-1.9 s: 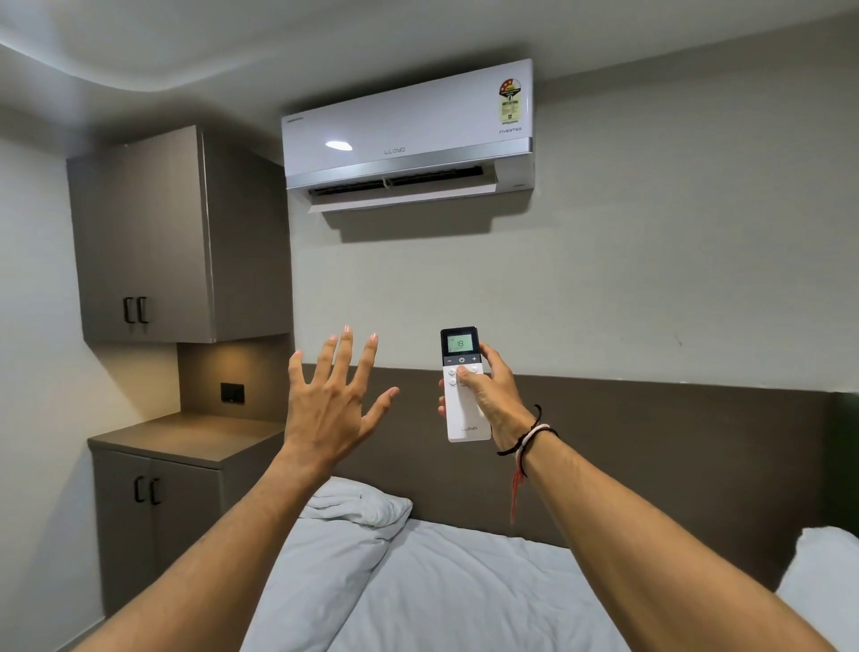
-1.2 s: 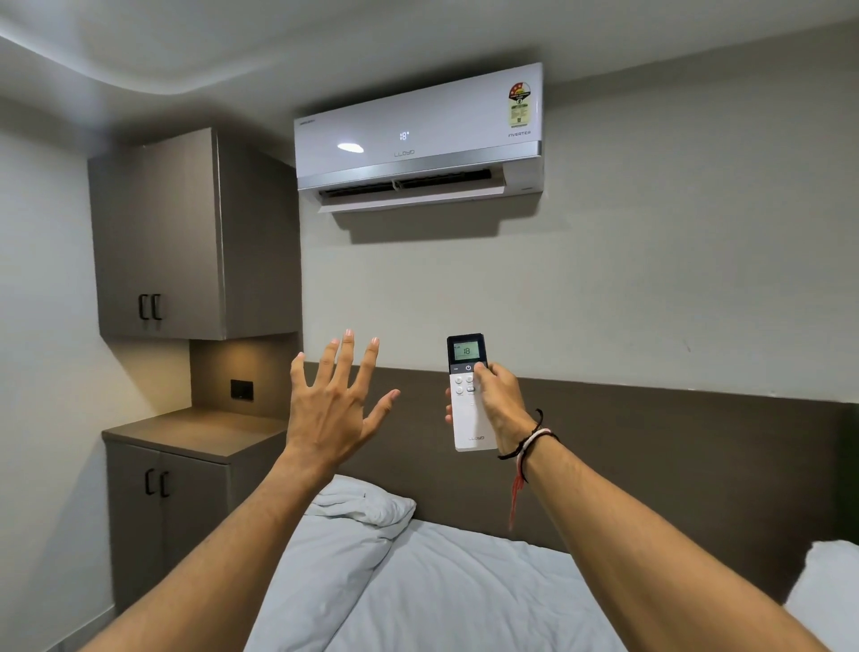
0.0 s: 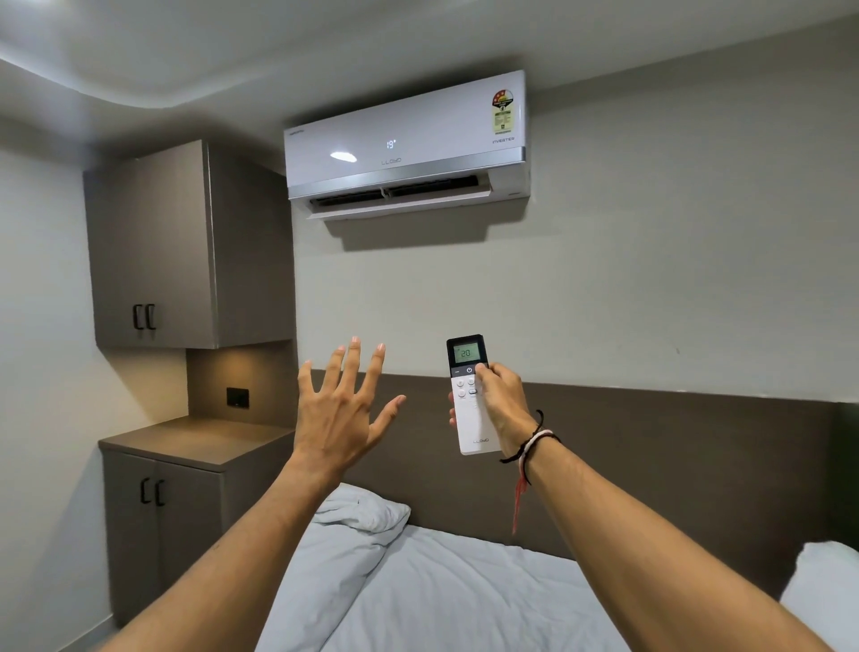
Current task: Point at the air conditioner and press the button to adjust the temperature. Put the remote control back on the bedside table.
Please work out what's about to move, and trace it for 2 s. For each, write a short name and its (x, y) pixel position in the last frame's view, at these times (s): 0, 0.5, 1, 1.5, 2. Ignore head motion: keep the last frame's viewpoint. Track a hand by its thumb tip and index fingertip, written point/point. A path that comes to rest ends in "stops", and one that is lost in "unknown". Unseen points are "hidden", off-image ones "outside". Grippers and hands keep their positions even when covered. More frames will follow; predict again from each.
white and black air conditioner remote: (472, 395) (536, 498) outside outside outside
left hand: (397, 397)/(373, 358) (442, 460)/(413, 421) outside outside outside
right hand: (477, 371)/(469, 383) (513, 496)/(532, 468) outside outside outside

